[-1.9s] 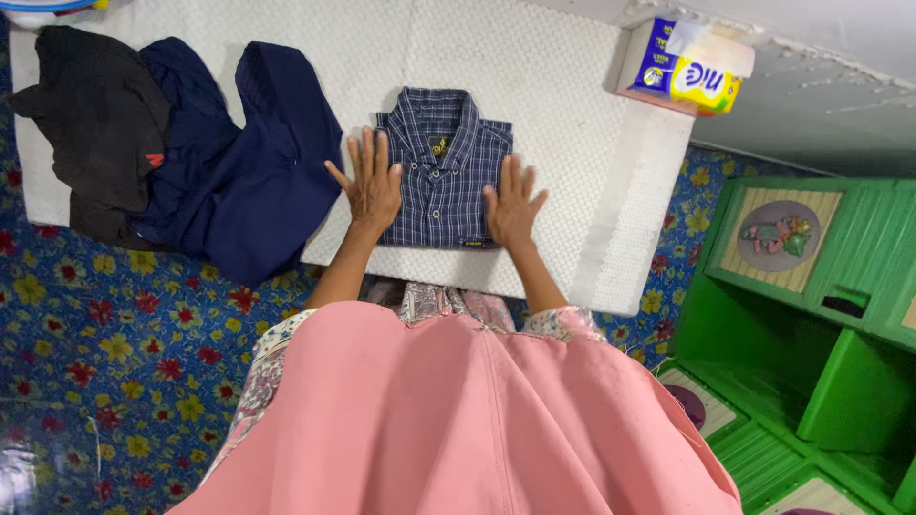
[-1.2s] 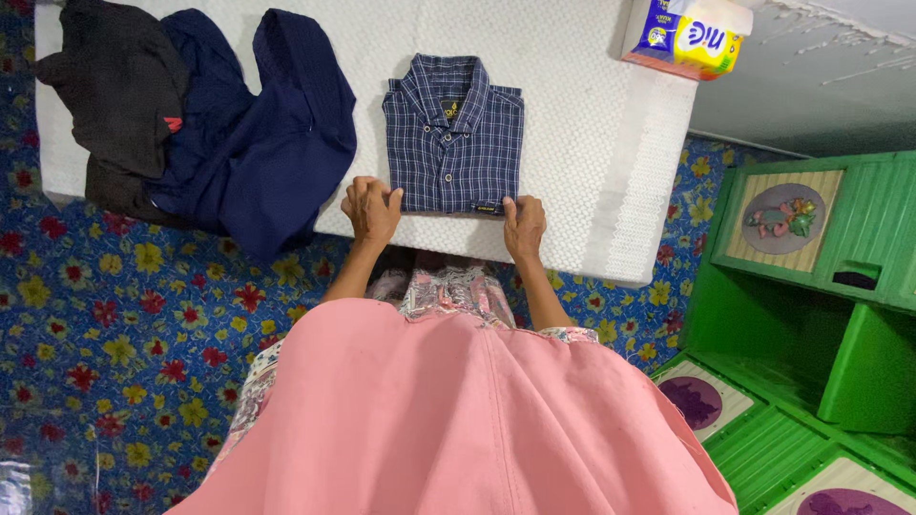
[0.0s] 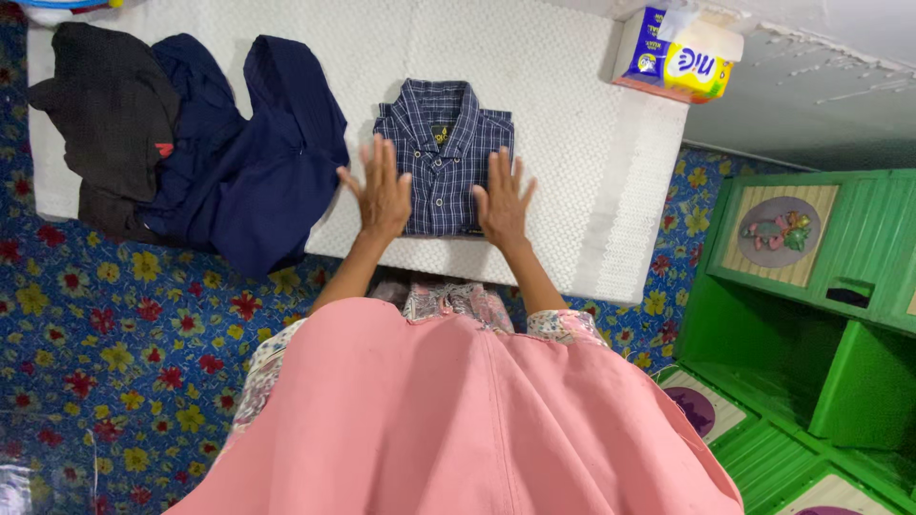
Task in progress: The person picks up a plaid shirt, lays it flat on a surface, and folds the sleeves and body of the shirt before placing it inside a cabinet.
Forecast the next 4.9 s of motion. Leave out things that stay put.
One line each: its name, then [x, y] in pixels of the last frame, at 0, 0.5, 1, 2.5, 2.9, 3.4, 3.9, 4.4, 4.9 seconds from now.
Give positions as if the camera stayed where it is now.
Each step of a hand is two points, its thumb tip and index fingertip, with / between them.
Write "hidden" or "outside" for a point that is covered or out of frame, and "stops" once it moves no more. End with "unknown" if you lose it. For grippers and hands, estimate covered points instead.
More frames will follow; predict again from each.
folded navy plaid shirt: [442, 163] [442, 163] [442, 163] [442, 163] [442, 163] [442, 163] [442, 163] [442, 163] [426, 190]
left hand: [410, 176]/[387, 144] [385, 151]/[360, 120] [407, 133]/[386, 98] [398, 203]/[379, 171] [427, 200]/[410, 166] [414, 166]/[392, 132] [390, 142]/[366, 109] [403, 202]/[375, 171] [391, 201]/[371, 189]
right hand: [477, 187]/[494, 156] [466, 164]/[484, 132] [451, 139]/[462, 106] [490, 206]/[509, 178] [449, 207]/[463, 173] [440, 169]/[454, 134] [444, 153]/[459, 120] [452, 202]/[474, 170] [471, 207]/[492, 193]

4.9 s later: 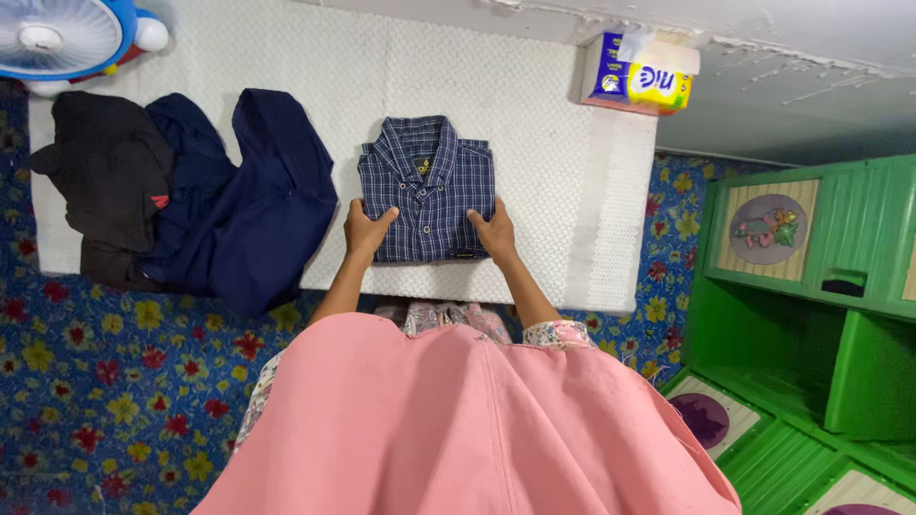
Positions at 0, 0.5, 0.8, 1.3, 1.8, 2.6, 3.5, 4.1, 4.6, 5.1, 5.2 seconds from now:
folded navy plaid shirt: [426, 196] [420, 269] [431, 297] [518, 415] outside outside outside outside [658, 447] [677, 366] [674, 358]
left hand: [395, 212]/[376, 203] [385, 270]/[380, 245] [387, 293]/[386, 256] [465, 387]/[466, 342] [566, 498]/[574, 456] outside outside/[657, 511] [643, 499]/[651, 486] [617, 410]/[620, 396] [653, 335]/[654, 318] [657, 315]/[658, 302]
right hand: [471, 211]/[490, 197] [473, 261]/[479, 248] [488, 300]/[499, 278] [556, 421]/[566, 394] outside outside outside outside [647, 470]/[646, 453] [672, 390]/[677, 384] [681, 386]/[686, 382]

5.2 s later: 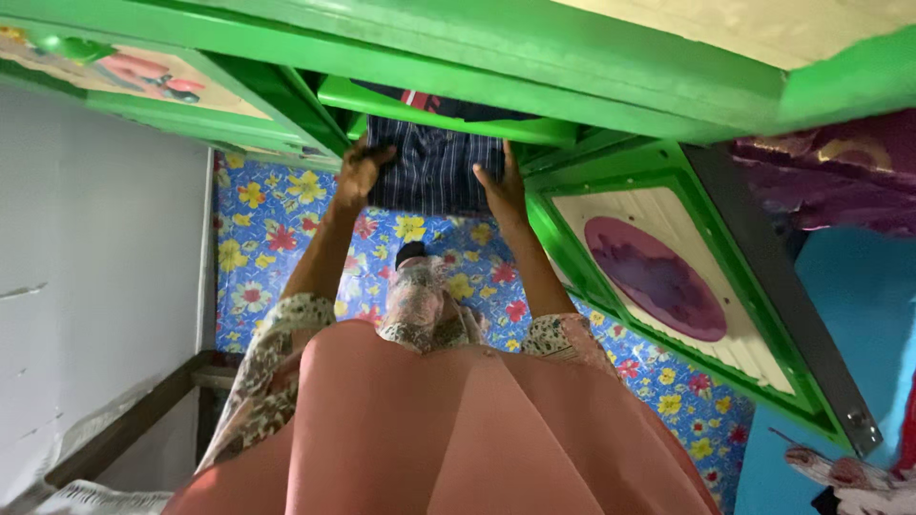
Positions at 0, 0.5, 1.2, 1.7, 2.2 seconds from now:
folded navy plaid shirt: [434, 163] [410, 140] [379, 139] [401, 147] [401, 147]
left hand: [392, 147]/[387, 131] [439, 161]/[431, 128] [409, 160]/[403, 136] [410, 255]/[392, 217] [468, 279]/[448, 234]
right hand: [476, 169]/[506, 141] [445, 245]/[461, 205] [432, 267]/[454, 222] [460, 279]/[491, 229] [538, 297]/[572, 247]

